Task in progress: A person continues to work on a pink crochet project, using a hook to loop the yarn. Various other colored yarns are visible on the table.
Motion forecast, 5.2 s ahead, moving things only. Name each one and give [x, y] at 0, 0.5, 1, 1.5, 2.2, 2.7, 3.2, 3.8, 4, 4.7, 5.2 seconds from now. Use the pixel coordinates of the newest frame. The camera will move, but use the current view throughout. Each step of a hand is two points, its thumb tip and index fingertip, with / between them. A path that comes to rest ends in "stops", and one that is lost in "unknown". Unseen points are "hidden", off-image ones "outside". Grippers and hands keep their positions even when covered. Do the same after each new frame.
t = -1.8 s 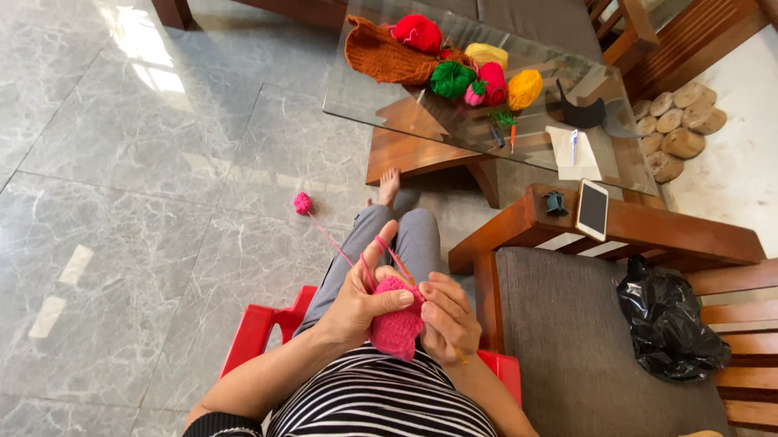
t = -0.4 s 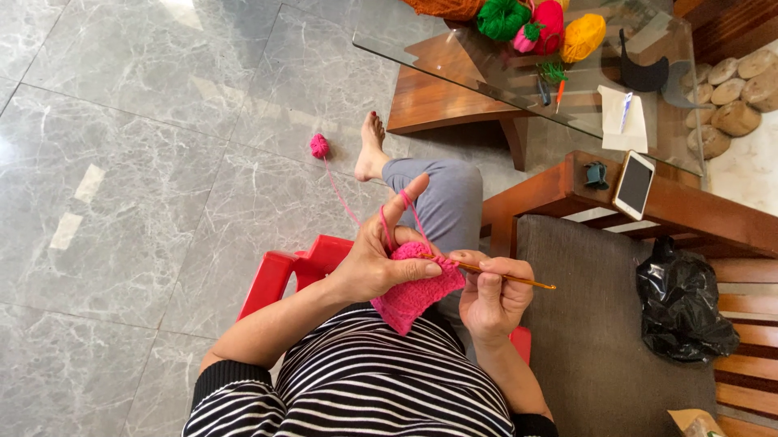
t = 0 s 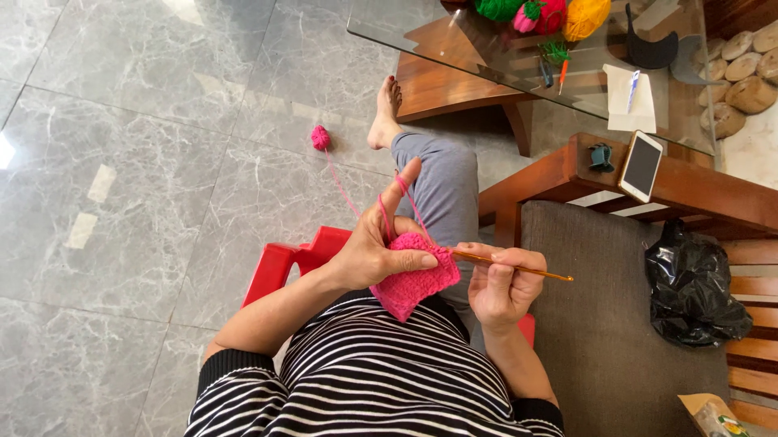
orange-gold crochet hook: [506, 263] [500, 281] [479, 269] [453, 278] [499, 288] [493, 273] [492, 263] [498, 257] [495, 252] [507, 269] [461, 296]
left hand: [439, 268]/[417, 164] [433, 265]/[418, 164] [436, 276]/[439, 192] [442, 283]/[423, 183] [422, 273]/[435, 190] [431, 288]/[450, 222] [440, 266]/[447, 218] [440, 269]/[450, 221] [438, 266]/[452, 229] [430, 268]/[444, 230] [439, 246]/[441, 210]
right hand: [505, 265]/[500, 260] [495, 279]/[491, 275] [474, 266]/[473, 266] [449, 284]/[446, 283] [494, 290]/[489, 283] [496, 276]/[489, 272] [495, 268]/[489, 263] [509, 259]/[502, 257] [511, 253]/[500, 251] [516, 272]/[506, 269] [449, 286]/[451, 287]

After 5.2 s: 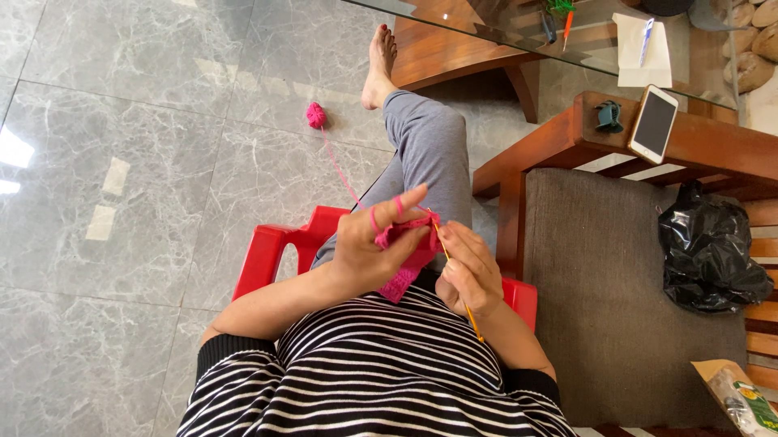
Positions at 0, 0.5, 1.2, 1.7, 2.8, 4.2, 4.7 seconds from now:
pink crochet piece: [408, 257] [412, 265] [409, 269] [412, 266] [398, 276] [392, 267] [378, 286]
orange-gold crochet hook: [457, 279] [454, 267] [480, 237] [459, 248] [498, 241] [495, 268] [486, 252]
left hand: [432, 228]/[431, 191] [429, 241]/[432, 184] [432, 244]/[433, 220] [433, 240]/[403, 152] [420, 260]/[440, 191] [411, 251]/[430, 190] [401, 280]/[444, 236]
right hand: [445, 269]/[447, 270] [443, 268]/[445, 270] [492, 238]/[483, 234] [453, 251]/[449, 246] [501, 242]/[492, 240] [491, 273]/[487, 266] [493, 255]/[487, 251]

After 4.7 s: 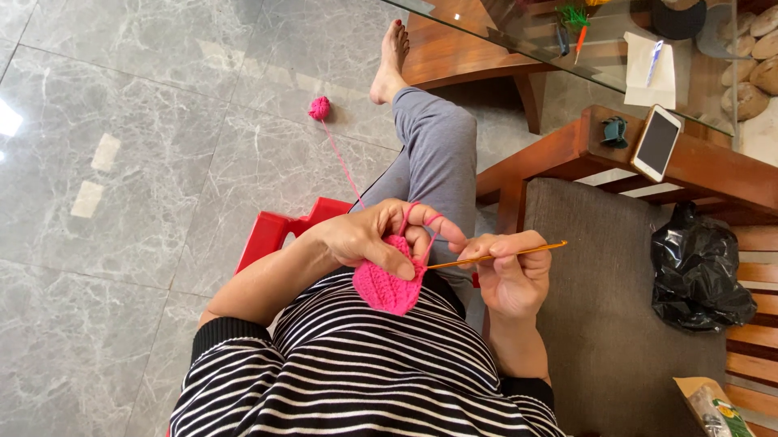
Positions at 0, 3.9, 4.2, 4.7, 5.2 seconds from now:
pink crochet piece: [388, 280] [413, 213] [417, 226] [410, 255] [406, 253]
orange-gold crochet hook: [496, 255] [448, 158] [457, 171] [464, 214] [484, 233]
left hand: [412, 277]/[457, 236] [412, 170]/[414, 157] [421, 182]/[425, 169] [434, 218]/[435, 182] [436, 225]/[412, 149]

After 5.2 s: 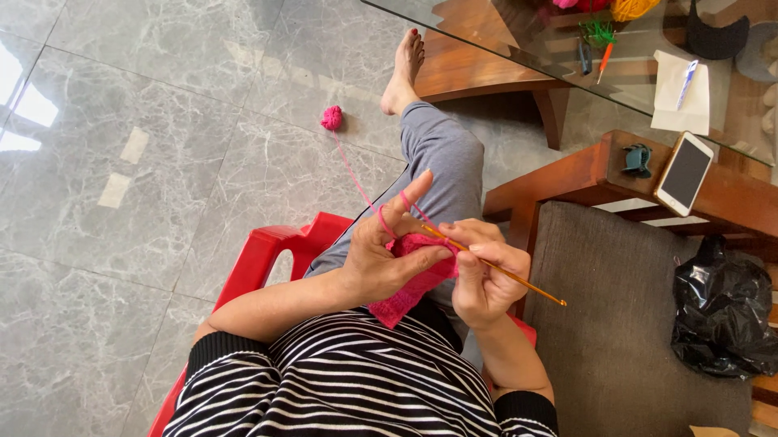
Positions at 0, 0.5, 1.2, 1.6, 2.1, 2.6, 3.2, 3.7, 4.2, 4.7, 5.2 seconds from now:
pink crochet piece: [413, 278] [413, 282] [412, 281] [411, 277] [406, 279] [408, 278] [437, 291] [427, 312] [432, 297] [409, 284] [408, 282]
orange-gold crochet hook: [492, 263] [476, 272] [510, 236] [518, 257] [463, 283] [515, 297] [524, 259] [508, 284] [508, 260] [464, 270] [503, 274]
small pink yarn ball: [332, 118] [332, 118] [332, 118] [332, 118] [332, 118] [332, 118] [332, 118] [310, 128] stops
left hand: [445, 251]/[424, 177] [444, 250]/[436, 194] [435, 258]/[450, 195] [433, 250]/[446, 198] [441, 255]/[440, 187] [430, 252]/[446, 205] [434, 273]/[433, 263] [413, 265]/[430, 189] [430, 323]/[439, 176] [441, 255]/[417, 177] [437, 265]/[421, 156]
right hand: [464, 257]/[474, 254] [457, 261]/[464, 253] [514, 241]/[501, 240] [502, 260]/[497, 254] [443, 267]/[450, 267] [496, 291]/[487, 283] [527, 266]/[516, 263] [513, 290]/[503, 287] [501, 268]/[493, 265] [441, 257]/[443, 256] [486, 272]/[482, 264]

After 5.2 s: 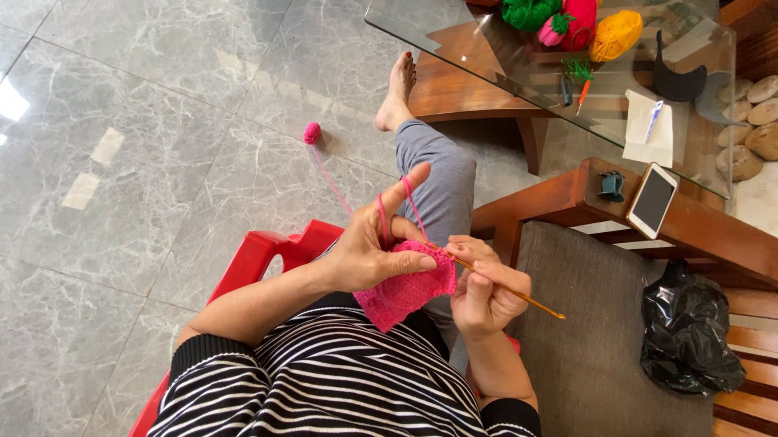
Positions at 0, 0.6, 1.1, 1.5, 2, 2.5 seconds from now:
pink crochet piece: [406, 286] [399, 288] [406, 289] [408, 285] [388, 295] [388, 288]
orange-gold crochet hook: [496, 280] [503, 263] [464, 278] [483, 283] [505, 283] [499, 262]
left hand: [435, 270]/[422, 167] [428, 268]/[449, 204] [443, 266]/[439, 192] [435, 269]/[427, 172] [414, 273]/[450, 220] [415, 274]/[443, 229]
right hand: [480, 278]/[477, 271] [496, 265]/[489, 260] [445, 266]/[448, 261] [459, 279]/[459, 271] [492, 285]/[486, 278] [493, 265]/[486, 262]

